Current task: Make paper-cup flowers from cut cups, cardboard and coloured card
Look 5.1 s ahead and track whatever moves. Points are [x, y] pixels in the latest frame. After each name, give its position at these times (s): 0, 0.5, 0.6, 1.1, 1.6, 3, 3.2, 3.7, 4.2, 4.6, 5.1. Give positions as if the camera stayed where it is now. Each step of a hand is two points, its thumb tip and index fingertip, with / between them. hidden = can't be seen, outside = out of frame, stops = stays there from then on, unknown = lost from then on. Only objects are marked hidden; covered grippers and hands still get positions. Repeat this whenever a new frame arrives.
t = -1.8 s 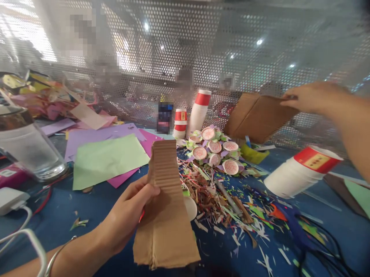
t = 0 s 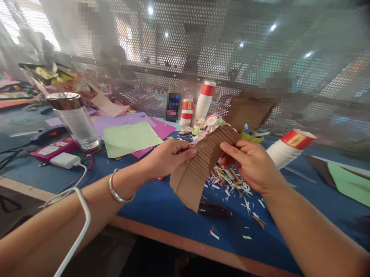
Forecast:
long corrugated cardboard strip: [201, 162] [207, 164] [214, 165] [204, 165] [171, 130] [182, 141] [184, 144] [178, 138] [182, 136] [184, 138] [187, 142]
red-handled thread snips: [213, 211] [213, 211] [213, 211] [213, 211] [206, 204] [211, 169] [214, 169] [218, 158] [221, 159] stops
left hand: [201, 153]/[196, 163] [219, 161]/[222, 167] [218, 162]/[215, 162] [216, 170]/[215, 162] [187, 134]/[180, 129] [206, 154]/[201, 152] [208, 156]/[203, 151] [189, 140]/[187, 136] [192, 139]/[191, 137] [195, 142]/[194, 139] [197, 144]/[198, 144]
right hand: [219, 144]/[222, 152] [229, 149]/[226, 153] [229, 151]/[225, 154] [218, 156]/[215, 162] [205, 212]/[207, 210] [211, 159]/[209, 168] [212, 155]/[214, 168] [220, 153]/[222, 166] [219, 156]/[218, 162] [219, 157]/[222, 167] [221, 155]/[219, 163]

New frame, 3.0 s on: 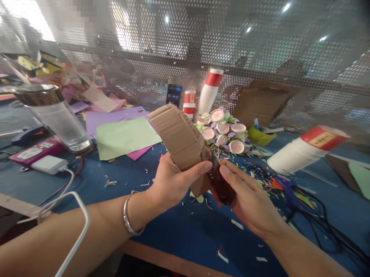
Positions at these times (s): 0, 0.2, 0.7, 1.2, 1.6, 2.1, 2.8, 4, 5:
long corrugated cardboard strip: [183, 145] [185, 147] [178, 139] [183, 138] [185, 140] [189, 145] [189, 144] [194, 152] [198, 158]
red-handled thread snips: [220, 182] [224, 181] [229, 166] [233, 169] [233, 170] [235, 167] [234, 167] [231, 163] [234, 164]
left hand: [213, 162]/[207, 158] [216, 165]/[210, 157] [191, 143]/[189, 137] [195, 143]/[194, 139] [199, 146]/[198, 141] [201, 148]/[203, 147] [198, 150]/[202, 146] [212, 160]/[212, 158] [216, 164]/[214, 161]
right hand: [219, 166]/[216, 177] [221, 162]/[221, 176] [231, 159]/[233, 174] [230, 163]/[227, 169] [230, 165]/[233, 176] [232, 162]/[229, 171] [233, 162]/[235, 180] [229, 164]/[230, 179] [232, 165]/[230, 179]

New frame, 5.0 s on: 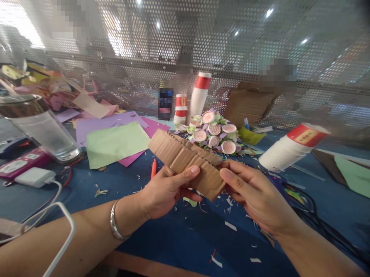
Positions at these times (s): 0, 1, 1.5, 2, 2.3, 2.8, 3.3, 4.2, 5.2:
long corrugated cardboard strip: [187, 162] [192, 168] [189, 166] [189, 169] [189, 170] [192, 174] [185, 164] [187, 206] [187, 203]
red-handled thread snips: [221, 167] [217, 168] [216, 169] [216, 169] [216, 169] [213, 170] [220, 165] [217, 174] [211, 180]
left hand: [203, 167]/[204, 164] [197, 161]/[199, 162] [194, 160]/[190, 158] [195, 162]/[189, 159] [196, 160]/[189, 160] [199, 167]/[193, 163] [194, 158]/[189, 157] [210, 171]/[211, 176] [197, 158]/[197, 162]
right hand: [219, 167]/[220, 181] [217, 172]/[216, 183] [217, 173]/[217, 185] [216, 173]/[206, 175] [217, 172]/[203, 170] [216, 174]/[209, 181] [224, 166]/[223, 178] [206, 176]/[208, 184] [198, 187]/[202, 188]

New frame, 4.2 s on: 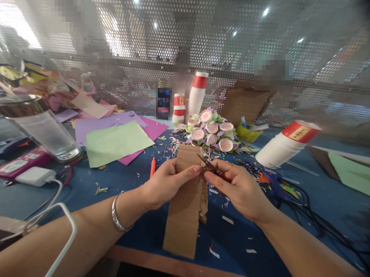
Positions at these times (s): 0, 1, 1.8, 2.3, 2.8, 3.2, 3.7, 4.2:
long corrugated cardboard strip: [186, 200] [185, 197] [182, 174] [179, 165] [186, 178] [195, 198] [179, 210] [182, 208]
red-handled thread snips: [214, 169] [207, 177] [217, 178] [233, 163] [244, 153] [227, 162] [210, 171] [216, 177]
left hand: [207, 167]/[208, 171] [195, 155]/[195, 159] [193, 159]/[193, 159] [187, 160]/[185, 154] [198, 180]/[199, 170] [212, 193]/[212, 188] [209, 179]/[205, 177] [203, 181]/[203, 169]
right hand: [203, 172]/[205, 180] [195, 181]/[200, 184] [202, 177]/[208, 189] unknown

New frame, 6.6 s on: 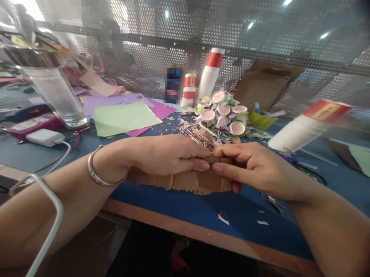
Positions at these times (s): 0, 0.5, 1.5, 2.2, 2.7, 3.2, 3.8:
long corrugated cardboard strip: [182, 180] [206, 182] [192, 169] [180, 168] [154, 148] [138, 135] [138, 135]
small corrugated cardboard piece: hidden hidden hidden [230, 155] [259, 131] [219, 147] [195, 124]
left hand: [210, 168]/[197, 176] [235, 151]/[231, 167] [230, 147]/[216, 163] [224, 149]/[214, 167] unknown
right hand: [208, 175]/[212, 177] [229, 156]/[241, 170] [218, 166]/[225, 163] [214, 174]/[231, 181] [245, 128]/[251, 152] [212, 136]/[220, 155] [201, 180]/[207, 177]

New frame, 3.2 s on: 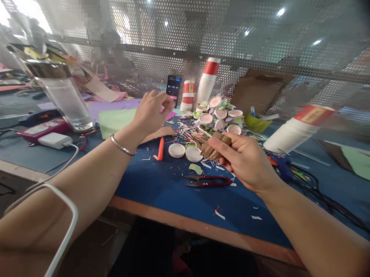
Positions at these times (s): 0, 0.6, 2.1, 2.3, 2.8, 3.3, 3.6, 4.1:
red-handled thread snips: [209, 182] [206, 178] [233, 143] [232, 141] [222, 145] [219, 146] [215, 142] [213, 140]
small corrugated cardboard piece: [215, 147] [193, 127] [197, 132] [195, 132] [193, 128] [196, 129] [198, 131] [199, 136]
left hand: [174, 108]/[174, 111] [196, 130]/[192, 128] [200, 135]/[198, 129] [199, 133]/[199, 128] [196, 133]/[189, 124] [197, 126]/[184, 124] [202, 128]/[186, 127] [204, 130]/[195, 130]
right hand: [208, 137]/[216, 154] [199, 178]/[205, 176] [228, 125]/[231, 137] [230, 119]/[226, 138] [219, 129]/[221, 147] [211, 131]/[213, 147] [213, 130]/[216, 150] [210, 133]/[215, 151]

